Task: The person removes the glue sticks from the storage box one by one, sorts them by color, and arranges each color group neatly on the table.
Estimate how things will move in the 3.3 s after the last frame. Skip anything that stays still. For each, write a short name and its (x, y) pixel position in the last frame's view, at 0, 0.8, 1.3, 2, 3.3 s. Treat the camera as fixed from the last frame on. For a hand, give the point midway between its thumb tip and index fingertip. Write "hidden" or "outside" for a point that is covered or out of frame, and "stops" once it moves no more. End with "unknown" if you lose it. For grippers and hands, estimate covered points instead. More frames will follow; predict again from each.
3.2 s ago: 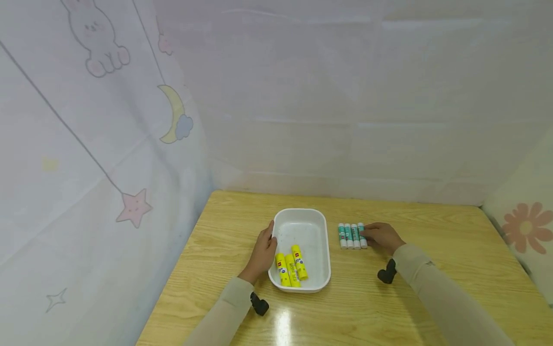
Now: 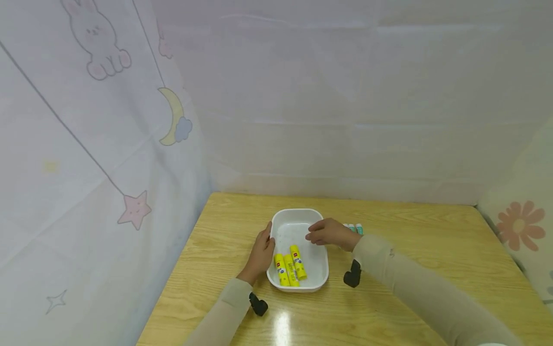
yellow glue stick: (298, 262) (298, 262) (298, 263) (298, 261) (295, 250)
right hand: (300, 235) (291, 252) (289, 254) (289, 255) (288, 244)

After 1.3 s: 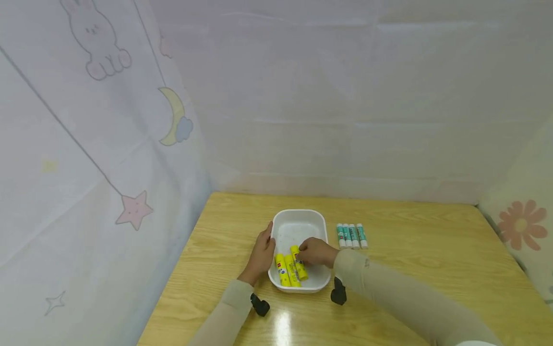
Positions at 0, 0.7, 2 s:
yellow glue stick: (299, 263) (299, 262) (295, 251)

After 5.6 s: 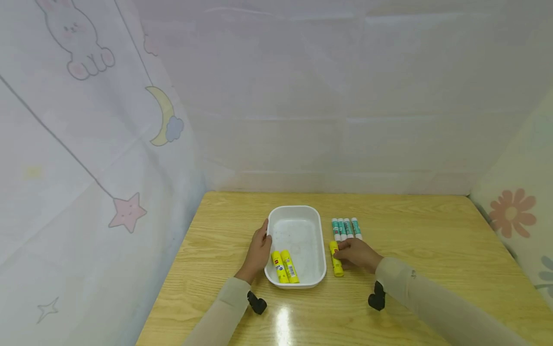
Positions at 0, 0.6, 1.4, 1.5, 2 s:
right hand: (329, 253) (330, 253) (327, 235) (321, 233) (290, 244)

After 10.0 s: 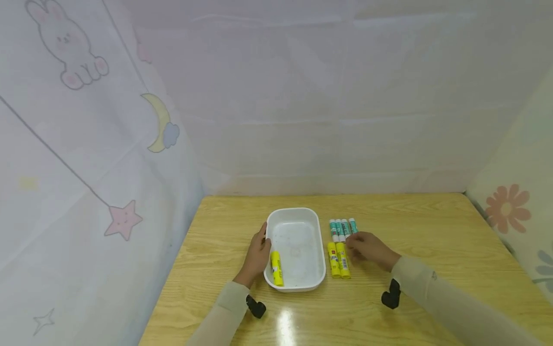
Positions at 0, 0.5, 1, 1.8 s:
right hand: (339, 241) (317, 230) (299, 235) (281, 252)

